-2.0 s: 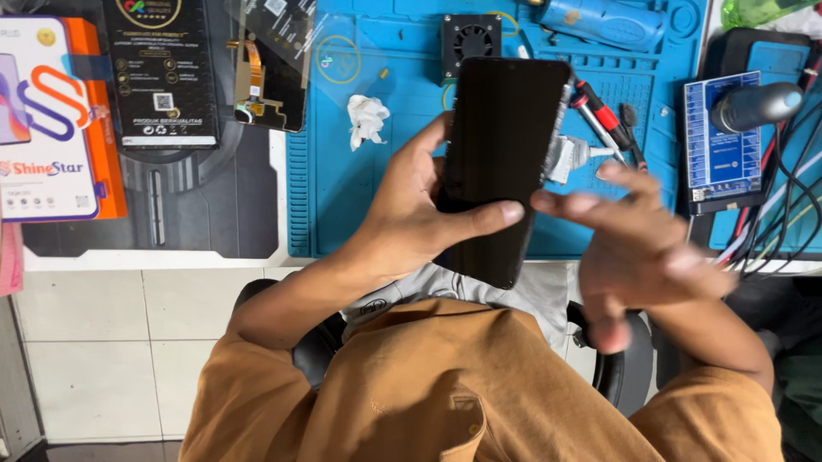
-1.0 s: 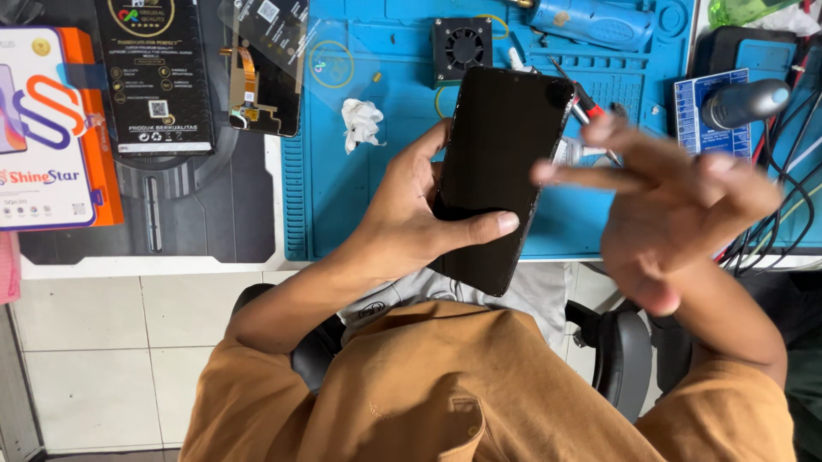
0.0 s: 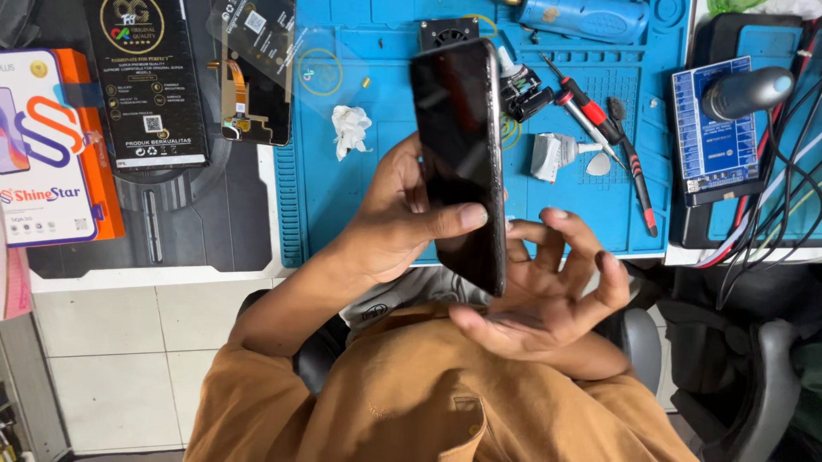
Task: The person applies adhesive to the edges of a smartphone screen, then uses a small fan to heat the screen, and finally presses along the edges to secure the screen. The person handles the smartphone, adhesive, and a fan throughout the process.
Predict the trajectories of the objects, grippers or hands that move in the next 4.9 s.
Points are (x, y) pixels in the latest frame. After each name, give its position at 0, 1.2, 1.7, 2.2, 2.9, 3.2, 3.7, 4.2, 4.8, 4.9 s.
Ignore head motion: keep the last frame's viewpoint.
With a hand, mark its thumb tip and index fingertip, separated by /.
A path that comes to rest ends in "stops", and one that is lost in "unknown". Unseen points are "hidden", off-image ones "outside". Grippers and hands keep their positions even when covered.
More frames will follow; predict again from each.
black smartphone: (462, 167) (400, 110) (413, 117) (416, 123) (379, 111) (377, 109) (372, 102) (376, 104) stops
left hand: (478, 216)/(477, 148) (465, 176)/(436, 140) (471, 198)/(442, 147) (472, 194)/(446, 143) (451, 157)/(414, 127) (453, 153)/(415, 127) (448, 149)/(412, 117) (447, 150)/(415, 125) (449, 148)/(419, 123) (450, 148)/(414, 118)
right hand: (466, 309)/(616, 256) (564, 243)/(647, 149) (572, 282)/(684, 148) (492, 303)/(584, 250) (425, 287)/(527, 220) (421, 286)/(519, 214) (417, 305)/(500, 222) (512, 295)/(658, 174) (478, 296)/(567, 208) (492, 282)/(604, 193)

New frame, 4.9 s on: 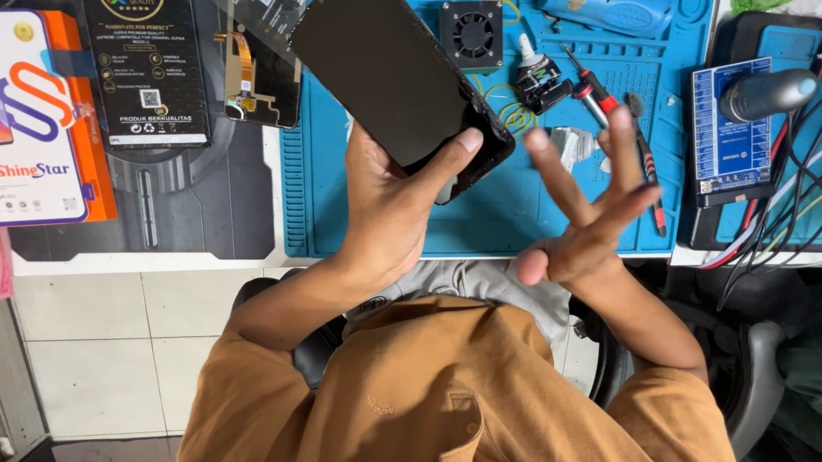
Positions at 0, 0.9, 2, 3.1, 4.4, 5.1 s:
black smartphone: (398, 90) (401, 92) (408, 88) (540, 222) (487, 243) (481, 248)
left hand: (468, 138)/(432, 105) (471, 141)/(439, 118) (464, 133)/(434, 112) (306, 123)/(489, 164) (489, 255)/(500, 165) (509, 256)/(498, 180)
right hand: (503, 278)/(632, 191) (484, 308)/(562, 227) (461, 312)/(549, 247) (589, 282)/outside (551, 335)/(740, 221) (538, 346)/(666, 282)

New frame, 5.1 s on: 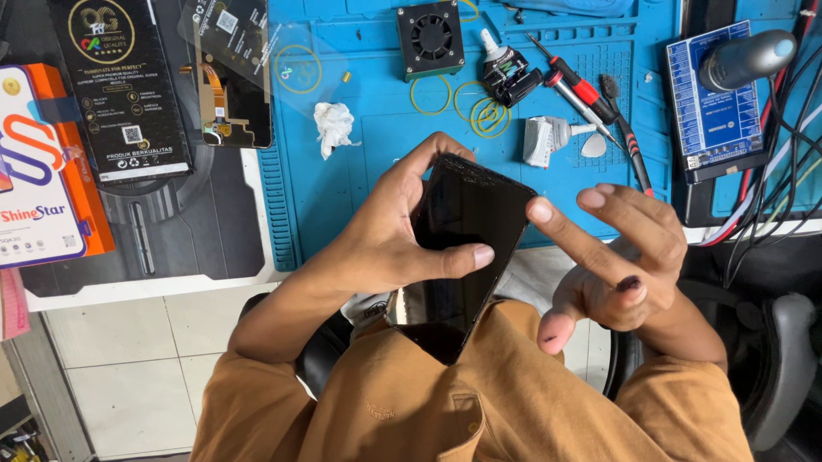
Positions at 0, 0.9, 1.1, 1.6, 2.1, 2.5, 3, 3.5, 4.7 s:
black smartphone: (460, 254) (459, 250) (458, 250) (459, 243) (455, 243) (460, 246) (460, 236) (458, 239) (456, 213)
left hand: (487, 261)/(473, 185) (486, 253)/(475, 180) (487, 249)/(477, 176) (484, 235)/(473, 158) (484, 243)/(472, 166) (489, 242)/(474, 171) (488, 225)/(476, 148) (488, 221)/(479, 149) (481, 191)/(471, 117)
right hand: (528, 348)/(631, 282) (553, 398)/(614, 266) (606, 347)/(744, 199) (579, 392)/(720, 321) (624, 348)/(802, 249) (599, 380)/(765, 318) (592, 412)/(698, 326) (563, 397)/(646, 323) (631, 313)/(695, 180)

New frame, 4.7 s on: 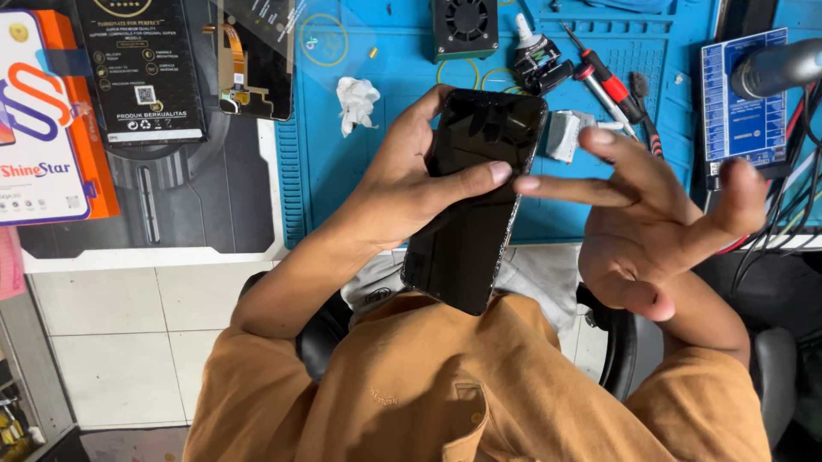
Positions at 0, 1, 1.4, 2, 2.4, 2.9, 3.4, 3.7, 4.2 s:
black smartphone: (473, 199) (465, 189) (466, 187) (467, 192) (467, 189) (469, 166) (472, 113) (451, 100) (483, 135)
left hand: (501, 177)/(495, 100) (493, 157)/(490, 96) (495, 156)/(489, 94) (494, 165)/(490, 93) (495, 160)/(488, 91) (492, 150)/(455, 84) (502, 189)/(445, 83) (487, 189)/(425, 77) (490, 208)/(441, 79)
right hand: (648, 310)/(730, 177) (606, 342)/(636, 216) (613, 390)/(631, 251) (632, 312)/(684, 168) (582, 421)/(632, 324) (539, 249)/(684, 138) (511, 198)/(675, 142) (511, 217)/(697, 154) (534, 328)/(722, 287)

